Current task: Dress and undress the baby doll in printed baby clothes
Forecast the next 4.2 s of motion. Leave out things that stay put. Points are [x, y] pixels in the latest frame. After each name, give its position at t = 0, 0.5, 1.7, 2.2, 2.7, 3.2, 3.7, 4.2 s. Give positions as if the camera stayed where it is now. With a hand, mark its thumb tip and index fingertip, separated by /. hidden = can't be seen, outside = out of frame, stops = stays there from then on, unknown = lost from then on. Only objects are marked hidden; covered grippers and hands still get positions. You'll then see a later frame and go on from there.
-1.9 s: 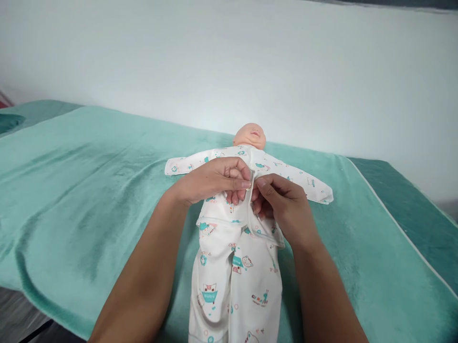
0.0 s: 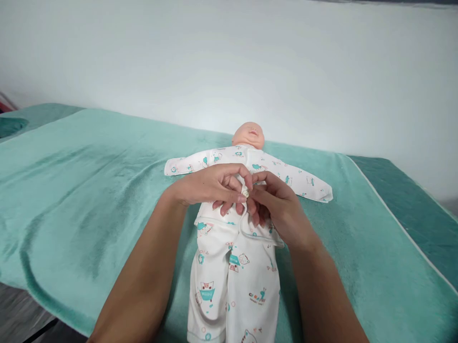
printed baby shirt: [242, 193] [241, 188] [242, 182] [242, 184] [244, 197] [242, 197] [242, 197] [242, 192]
printed baby pants: [235, 282] [235, 282] [235, 282] [235, 282] [235, 282] [231, 266] [242, 262] [238, 245]
left hand: [247, 201]/[250, 192] [228, 149]/[229, 147] [174, 174]/[173, 160] [158, 170]/[163, 160] [198, 222]/[199, 217] [202, 325]/[204, 299] outside [200, 201]/[203, 194]
right hand: [250, 187]/[252, 185] [265, 177]/[258, 166] [313, 192]/[315, 183] [331, 194]/[329, 187] [278, 275]/[278, 260] outside outside [283, 204]/[278, 209]

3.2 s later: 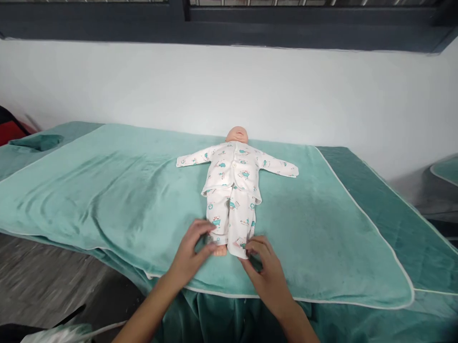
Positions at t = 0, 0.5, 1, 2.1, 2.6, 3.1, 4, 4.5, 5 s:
printed baby shirt: [234, 168] [234, 168] [234, 165] [237, 154] stops
printed baby pants: [231, 217] [239, 218] [236, 212] [236, 212] [237, 200] [237, 194] [236, 201] stops
crumpled cream baby garment with green print: [57, 335] [57, 335] [57, 335] [57, 335] [57, 335] [57, 335] outside [90, 291] [200, 229]
left hand: [216, 237]/[216, 226] [208, 249]/[206, 243] [209, 174]/[210, 173] [216, 176]/[215, 169] [217, 202]/[218, 200] [224, 221]/[229, 215] outside/[71, 330] [83, 321]/[72, 304] [218, 228]/[220, 217]
right hand: [244, 254]/[244, 250] [268, 260]/[265, 264] [260, 172]/[259, 178] [255, 179]/[258, 178] [250, 225]/[252, 217] [252, 224]/[245, 222] [255, 266]/[252, 263] [208, 313]/[202, 287] [202, 232]/[220, 194]

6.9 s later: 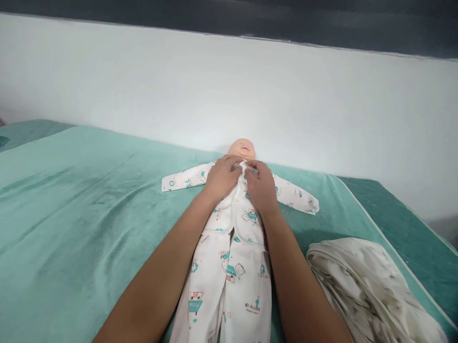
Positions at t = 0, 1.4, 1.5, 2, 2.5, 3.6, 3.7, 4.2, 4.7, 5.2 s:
left hand: [239, 167]/[245, 161] [235, 180]/[238, 179] [236, 179]/[238, 178] [236, 182]/[237, 181] [235, 180]/[236, 181] [234, 177]/[237, 177] [233, 177]/[237, 177] [237, 181]/[240, 179] [237, 183]/[242, 183] [237, 195]/[236, 201]
right hand: [249, 170]/[245, 164] [249, 187]/[241, 182] [249, 187]/[240, 181] [248, 187]/[239, 181] [250, 191]/[236, 180] [248, 188]/[235, 180] [247, 188]/[234, 180] [250, 187]/[238, 184] [254, 189]/[245, 184] [246, 191]/[253, 206]

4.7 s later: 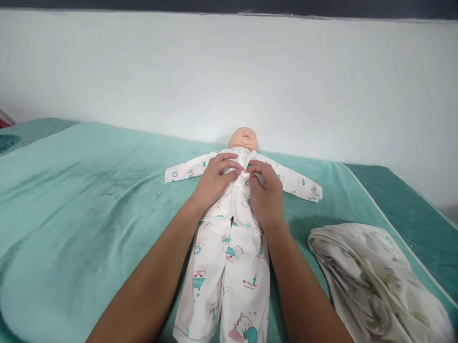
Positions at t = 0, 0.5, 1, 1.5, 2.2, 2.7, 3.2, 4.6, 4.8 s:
printed baby shirt: [238, 188] [239, 186] [237, 186] [237, 186] [237, 185] [231, 185] [279, 183] [203, 185] [201, 188]
left hand: [238, 171]/[243, 171] [238, 182]/[237, 188] [236, 190]/[236, 192] [232, 190]/[235, 192] [236, 189]/[233, 189] [230, 177]/[230, 175] unknown
right hand: [255, 176]/[246, 172] [247, 178]/[254, 192] [246, 186]/[244, 192] [242, 190]/[243, 200] [242, 180]/[248, 182] [255, 169]/[262, 176] [298, 169]/[307, 165] [219, 166]/[215, 161] [208, 168]/[209, 163]

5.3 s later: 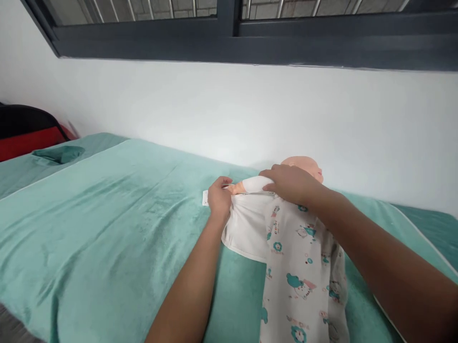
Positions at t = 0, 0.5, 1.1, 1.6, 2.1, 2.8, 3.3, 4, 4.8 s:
baby doll: [302, 170] [287, 173] [291, 176] [288, 174] [285, 165] [312, 333] stops
printed baby shirt: [247, 222] [238, 224] [316, 223] [318, 235] [309, 232] [320, 244] stops
printed baby pants: [302, 270] [302, 270] [302, 270] [302, 270] [302, 270] [302, 270] [281, 286] [275, 330] outside
left hand: [225, 192]/[232, 180] [235, 192]/[238, 184] [283, 196]/[291, 189] [313, 214]/[312, 209] [293, 194]/[298, 188] [311, 202]/[311, 199] [278, 198]/[268, 201] [249, 255]/[239, 237] [237, 290]/[224, 297]
right hand: [266, 184]/[263, 181] [255, 184]/[250, 180] [330, 212]/[324, 198] [332, 212]/[323, 204] [343, 215]/[342, 206] [322, 202]/[318, 195] [278, 210]/[287, 202] [295, 264]/[305, 264] [309, 312]/[321, 331]

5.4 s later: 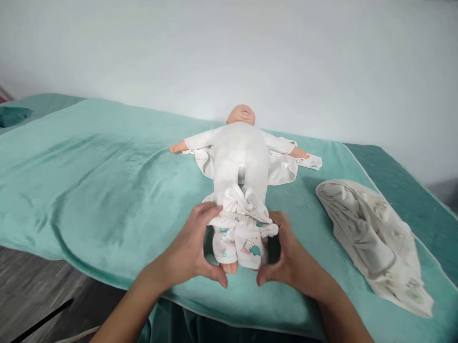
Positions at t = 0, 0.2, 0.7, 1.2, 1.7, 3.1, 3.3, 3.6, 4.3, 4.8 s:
baby doll: [241, 154] [241, 154] [241, 154] [241, 154] [241, 154] [241, 154] [241, 154] [241, 154] [244, 144] [180, 125]
printed baby pants: [240, 229] [241, 226] [243, 218] [243, 250] [250, 276] hidden [132, 266] [173, 242] [190, 174] [190, 174]
left hand: [229, 273]/[223, 206] [234, 267]/[230, 212] [227, 233]/[232, 214] [219, 263]/[228, 232] unknown
right hand: [249, 268]/[257, 216] [247, 263]/[260, 219] [254, 238]/[263, 227] [261, 263]/[258, 263] [342, 338]/[335, 255] unknown

